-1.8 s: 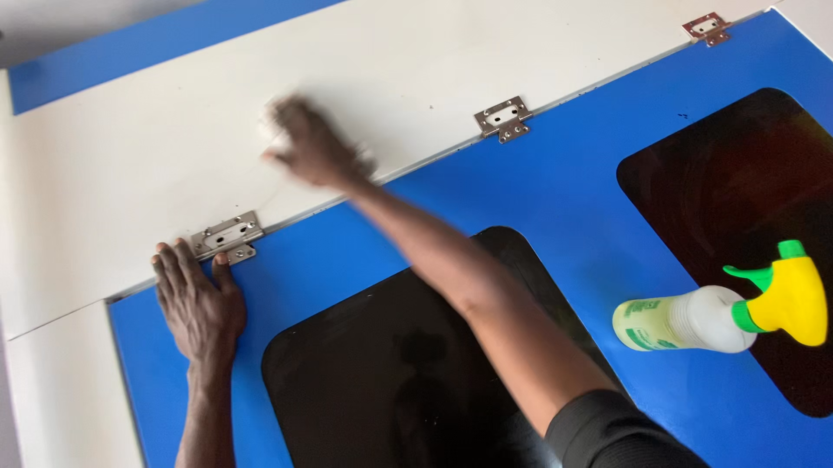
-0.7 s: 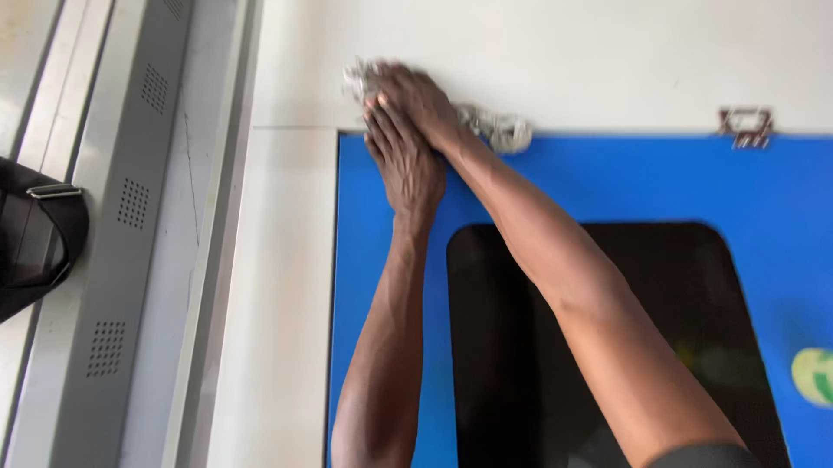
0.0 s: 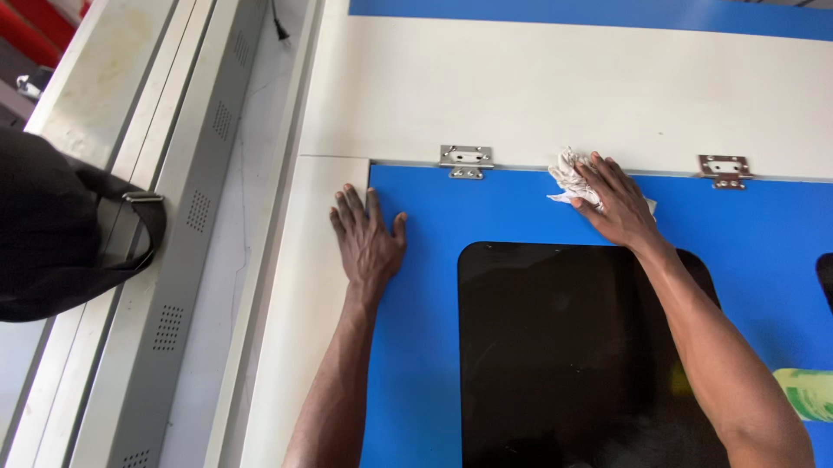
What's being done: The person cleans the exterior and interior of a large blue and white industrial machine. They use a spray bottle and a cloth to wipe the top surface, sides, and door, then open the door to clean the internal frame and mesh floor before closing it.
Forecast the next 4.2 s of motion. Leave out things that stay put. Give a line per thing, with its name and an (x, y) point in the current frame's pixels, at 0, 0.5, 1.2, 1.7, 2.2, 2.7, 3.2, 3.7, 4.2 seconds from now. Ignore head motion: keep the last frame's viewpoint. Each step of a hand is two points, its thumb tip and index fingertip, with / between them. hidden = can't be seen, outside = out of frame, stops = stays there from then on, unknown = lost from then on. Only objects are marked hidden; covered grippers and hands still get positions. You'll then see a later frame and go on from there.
white cleaning cloth: (573, 182) (363, 182) (455, 167) (333, 149) (473, 113) (407, 116) (462, 81) (447, 98) (488, 114)
left hand: (407, 223)/(372, 199) (384, 229)/(363, 198) (377, 195)/(353, 183) (364, 181)/(318, 173) (391, 183)/(345, 165) (390, 180)/(357, 161) (375, 170)/(335, 157) (370, 166)/(335, 150) (369, 167)/(338, 154)
right hand: (569, 204)/(575, 168) (372, 205)/(357, 171) (453, 189)/(456, 157) (325, 193)/(311, 158) (472, 132)/(466, 101) (374, 135)/(382, 100) (456, 98)/(447, 65) (435, 106)/(443, 94) (500, 93)/(495, 90)

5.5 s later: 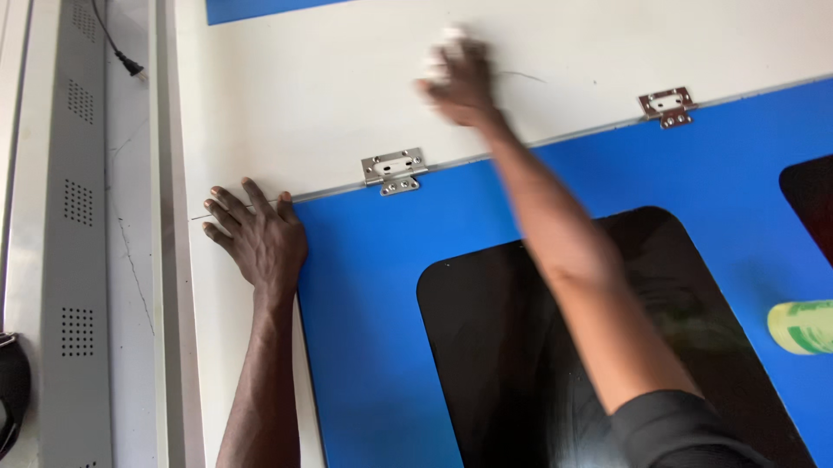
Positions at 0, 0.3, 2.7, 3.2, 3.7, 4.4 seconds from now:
white cleaning cloth: (446, 57) (262, 152) (344, 87) (684, 25) (527, 53) (281, 96)
left hand: (282, 201)/(244, 187) (262, 214)/(221, 184) (260, 216)/(214, 204) (273, 217)/(226, 207) (269, 218)/(221, 199) (257, 219)/(230, 189)
right hand: (403, 79)/(425, 61) (230, 200)/(213, 149) (340, 104)/(329, 74) (675, 21)/outside unknown

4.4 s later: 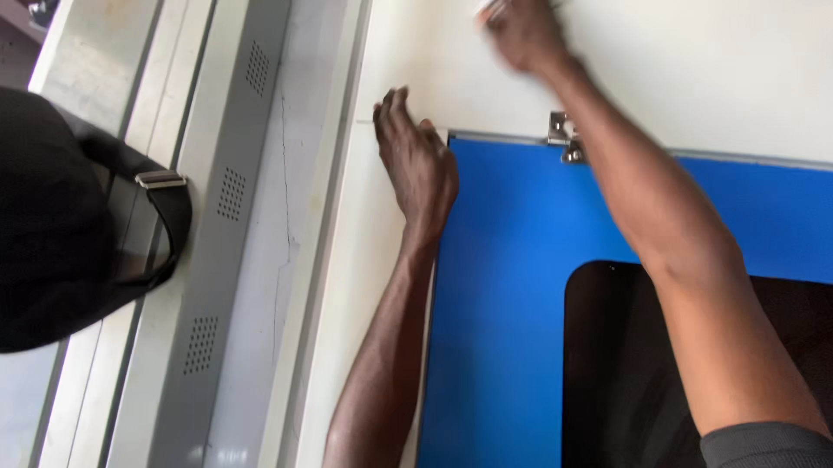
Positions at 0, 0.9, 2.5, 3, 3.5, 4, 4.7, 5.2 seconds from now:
white cleaning cloth: (487, 8) outside (723, 9) outside outside outside (783, 163) (627, 430)
left hand: (420, 137)/(406, 96) (366, 136)/(388, 129) (392, 110)/(381, 119) unknown
right hand: (482, 17)/(472, 22) outside (662, 40)/outside outside unknown

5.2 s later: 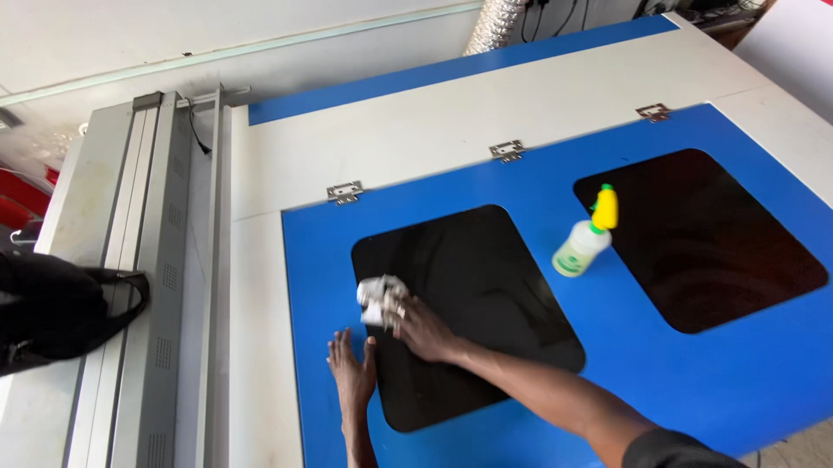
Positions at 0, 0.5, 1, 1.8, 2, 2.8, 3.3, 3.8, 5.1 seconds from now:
white cleaning cloth: (381, 300) (576, 338) (567, 322) (436, 454) (575, 397) (716, 359) (703, 359) (682, 373) outside
spray bottle with yellow and green trigger: (587, 238) (587, 238) (587, 238) (587, 238) (587, 238) (599, 241) (531, 441) outside outside
left hand: (371, 340)/(349, 327) (432, 428)/(403, 407) (386, 428)/(356, 421) (355, 440)/(332, 430) (451, 385)/(426, 366) (665, 214)/(636, 204) (571, 435)/(552, 422) outside outside
right hand: (390, 331)/(375, 307) (583, 367)/(573, 351) (553, 346)/(560, 313) outside (564, 421)/(559, 408) (708, 379)/(708, 359) (712, 377)/(700, 375) (714, 377)/(696, 359) outside

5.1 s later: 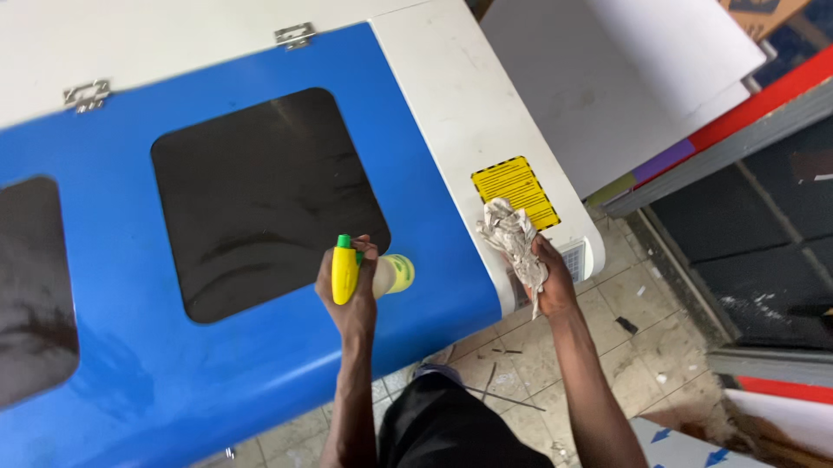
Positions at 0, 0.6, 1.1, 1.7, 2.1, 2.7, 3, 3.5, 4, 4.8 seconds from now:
white cleaning cloth: (513, 242) (581, 179) (632, 106) outside outside outside outside outside outside outside
spray bottle with yellow and green trigger: (371, 274) (531, 207) (621, 155) (542, 52) outside outside outside outside outside outside
left hand: (376, 260)/(366, 256) (566, 182)/(543, 182) (666, 114)/(639, 118) outside/(554, 8) outside outside outside outside outside outside
right hand: (532, 242)/(522, 231) (603, 174)/(580, 169) (653, 94)/(627, 92) outside outside outside outside outside outside outside

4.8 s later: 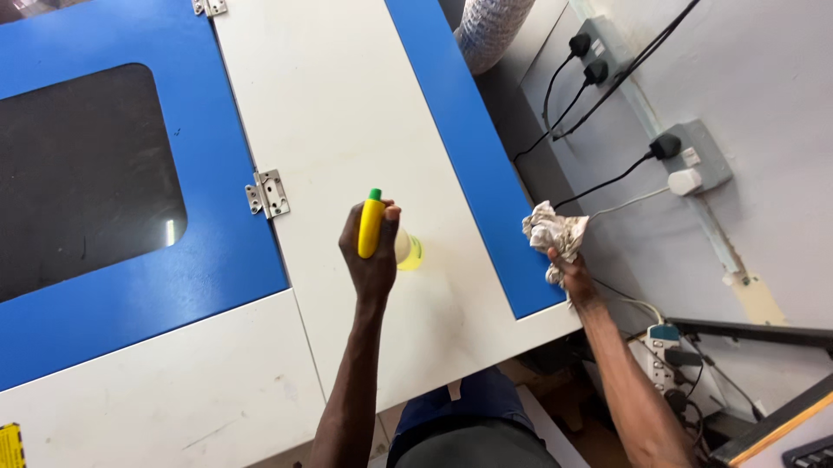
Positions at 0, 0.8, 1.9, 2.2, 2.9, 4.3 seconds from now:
white cleaning cloth: (554, 234) outside (382, 5) stops
spray bottle with yellow and green trigger: (392, 239) (379, 76) (334, 31) (332, 27) outside (280, 89)
left hand: (397, 209)/(391, 206) (373, 36)/(363, 43) outside outside outside (275, 31)/(267, 45)
right hand: (547, 241)/(552, 222) (484, 4)/outside (375, 33)/(376, 17) (374, 28)/(374, 13) (374, 25)/(374, 11) (371, 21)/(372, 10)

